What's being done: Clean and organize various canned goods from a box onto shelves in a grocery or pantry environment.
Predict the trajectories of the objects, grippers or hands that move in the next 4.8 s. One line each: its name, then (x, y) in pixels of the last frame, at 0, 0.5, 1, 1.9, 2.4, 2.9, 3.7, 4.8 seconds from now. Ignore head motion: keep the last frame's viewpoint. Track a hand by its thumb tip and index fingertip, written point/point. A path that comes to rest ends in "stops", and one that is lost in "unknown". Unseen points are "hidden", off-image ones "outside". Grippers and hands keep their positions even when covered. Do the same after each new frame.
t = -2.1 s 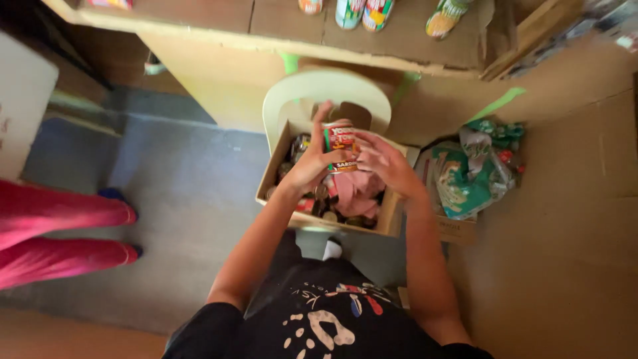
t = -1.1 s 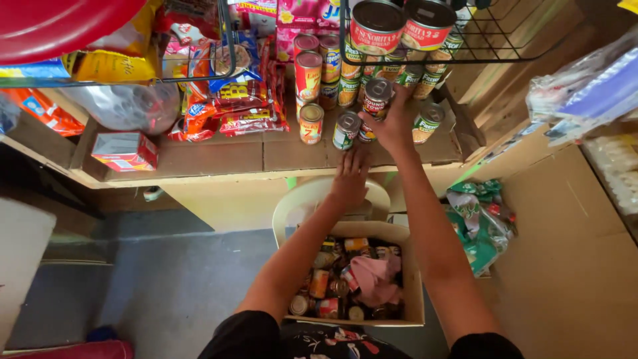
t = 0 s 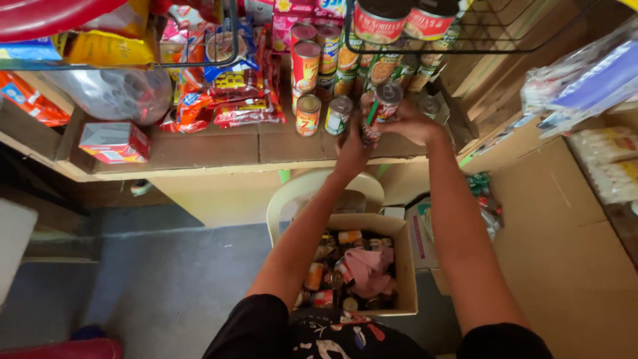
red Young's Town sardine can: (384, 105) (382, 109) (387, 118) stops
red Young's Town sardine can: hidden hidden hidden hidden (377, 246) (378, 238) (390, 230) (447, 237)
pink cloth: (368, 270) (368, 270) (368, 270) (392, 259) (403, 230) (405, 228) (448, 215) (437, 278)
left hand: (376, 145)/(355, 115) (376, 147)/(357, 131) (377, 185)/(366, 156) (367, 270)/(359, 259) (378, 251)/(372, 237) (387, 246)/(370, 231) (372, 211)/(397, 210) (458, 244)/(431, 210)
right hand: (374, 130)/(369, 104) (364, 130)/(385, 101) (399, 184)/(413, 165) (387, 282)/(383, 270) (409, 257)/(409, 235) (408, 255)/(411, 232) (465, 221)/(472, 199) (460, 244)/(440, 232)

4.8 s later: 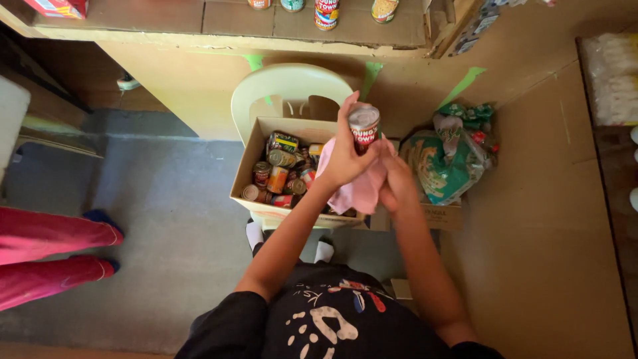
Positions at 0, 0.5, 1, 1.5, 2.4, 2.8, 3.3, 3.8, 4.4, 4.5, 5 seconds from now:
red Young's Town sardine can: (365, 129) (362, 129) (374, 155) (362, 143) (372, 143) (360, 133) (371, 159) (360, 136) (357, 137) (362, 142) (364, 149)
pink cloth: (357, 182) (381, 179) (386, 134) (407, 135) (395, 121) (373, 164) (375, 134) (395, 158) (391, 168) (404, 155) (389, 151)
left hand: (376, 137)/(351, 94) (377, 133)/(359, 94) (365, 132)/(385, 130) (363, 134)/(373, 129) (360, 127)/(380, 123) (354, 133)/(359, 118) (349, 128)/(375, 126) (369, 140)/(345, 105) (369, 153)/(356, 106) (368, 159)/(363, 110) (361, 169)/(369, 119)
right hand: (386, 145)/(371, 135) (399, 158)/(386, 147) (368, 175)/(379, 139) (419, 137)/(416, 124) (382, 170)/(391, 153) (383, 173)/(385, 170) (364, 182)/(375, 135) (406, 153)/(410, 145) (403, 150)/(402, 141) (404, 149)/(408, 135) (366, 160)/(388, 135)

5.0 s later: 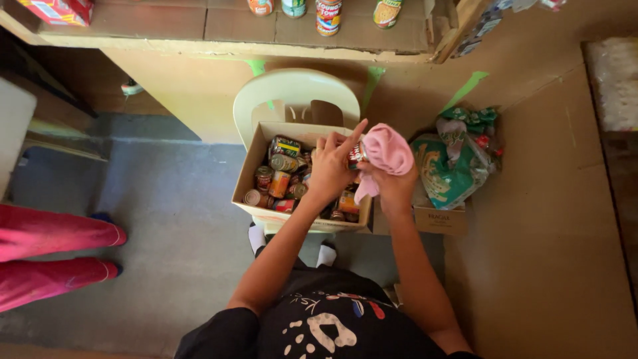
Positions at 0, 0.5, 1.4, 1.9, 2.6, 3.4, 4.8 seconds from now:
red Young's Town sardine can: (360, 153) (352, 155) (348, 167) (333, 162) (294, 59) (283, 1) hidden
pink cloth: (385, 155) (375, 143) (369, 154) (364, 164) (334, 168) stops
left hand: (357, 173)/(365, 123) (359, 175)/(355, 126) (352, 164)/(339, 132) (323, 145)/(344, 156) (320, 81)/(295, 38) (292, 33)/outside (303, 214)/(301, 205)
right hand: (362, 163)/(384, 139) (357, 166)/(373, 143) (363, 156)/(369, 139) (354, 153)/(359, 136) (305, 110)/(318, 58) (309, 48)/(308, 10) (330, 200)/(327, 187)

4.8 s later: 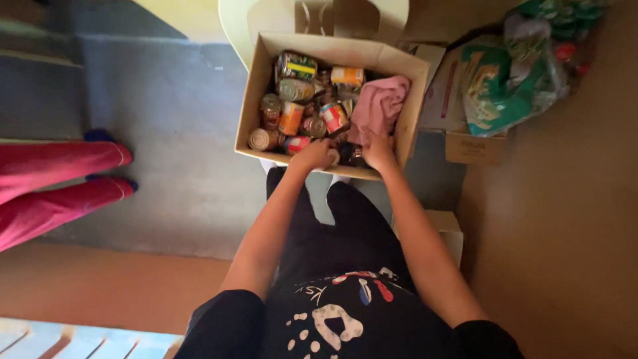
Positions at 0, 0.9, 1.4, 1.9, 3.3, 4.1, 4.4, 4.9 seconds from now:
red Young's Town sardine can: hidden hidden (351, 115) hidden (367, 102) (383, 127) (361, 109) (373, 132)
pink cloth: (378, 108) (374, 102) (413, 102) (382, 121) (403, 168) (402, 163) (390, 149) (402, 169)
left hand: (334, 154)/(331, 142) (326, 116)/(324, 93) (328, 92)/(359, 89) (376, 90)/(398, 79) (345, 89)/(383, 83) (374, 110)/(389, 100) (369, 100)/(357, 92) (368, 99)/(396, 97)
right hand: (366, 140)/(363, 124) (366, 124)/(362, 114) (444, 84)/(451, 67) (391, 150)/(411, 111) (408, 180)/(407, 158) (383, 188)/(408, 108) (392, 156)/(390, 147) (364, 184)/(394, 139)

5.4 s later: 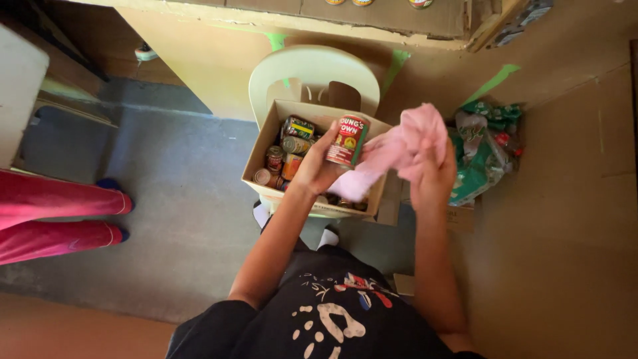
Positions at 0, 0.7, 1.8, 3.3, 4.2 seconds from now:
red Young's Town sardine can: (347, 141) (348, 124) (323, 94) outside outside
pink cloth: (401, 148) (372, 167) (348, 161) (322, 155) (322, 155)
left hand: (332, 120)/(359, 126) (359, 126)/(348, 105) (329, 94)/(326, 73) (334, 10)/outside (330, 42)/outside
right hand: (423, 140)/(431, 125) (382, 148)/(383, 129) (355, 165)/(372, 134) outside outside

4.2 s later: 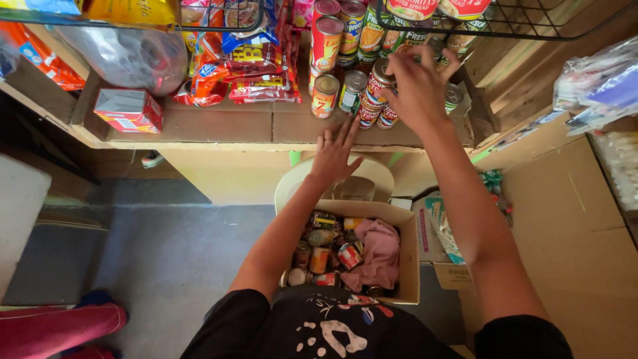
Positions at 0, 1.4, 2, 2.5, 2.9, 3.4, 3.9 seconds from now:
red Young's Town sardine can: (379, 85) (384, 73) stops
green and white can: (352, 92) (352, 92) (352, 92) (346, 89) (346, 86) (339, 88) (339, 88)
left hand: (363, 159)/(355, 117) (368, 155)/(361, 117) (365, 147)/(356, 118) (359, 150)/(353, 120) (360, 156)/(355, 123) (370, 149)/(352, 122) (362, 232)/(368, 220)
right hand: (379, 92)/(391, 69) (385, 143)/(378, 121) (383, 143)/(383, 122) (338, 115)/(338, 91) (342, 125)/(340, 107) (388, 142)/(406, 120) (382, 223)/(387, 209)

